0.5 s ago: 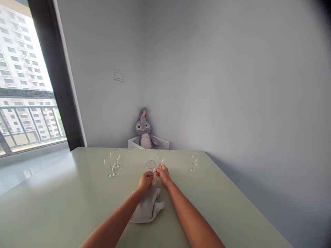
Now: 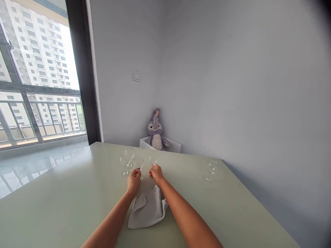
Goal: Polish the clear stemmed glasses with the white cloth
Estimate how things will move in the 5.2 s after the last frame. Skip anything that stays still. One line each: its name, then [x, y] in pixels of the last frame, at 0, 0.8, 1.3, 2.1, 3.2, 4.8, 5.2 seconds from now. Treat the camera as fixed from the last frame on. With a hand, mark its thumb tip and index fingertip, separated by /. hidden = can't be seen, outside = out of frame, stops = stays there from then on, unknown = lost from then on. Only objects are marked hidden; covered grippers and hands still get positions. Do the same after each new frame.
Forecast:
clear stemmed glass: [154, 165] [139, 162] [138, 159] stops
clear stemmed glass: [211, 170] [211, 170] [211, 170] [184, 170] [134, 177] stops
left hand: [140, 172]/[141, 170] [137, 174]/[136, 169] [136, 170]/[132, 170] [158, 187]/[160, 186] [165, 200]/[168, 204] unknown
right hand: [151, 170]/[150, 165] [138, 166]/[137, 166] [175, 171]/[176, 169] [181, 171]/[180, 170] [157, 184]/[154, 182] unknown

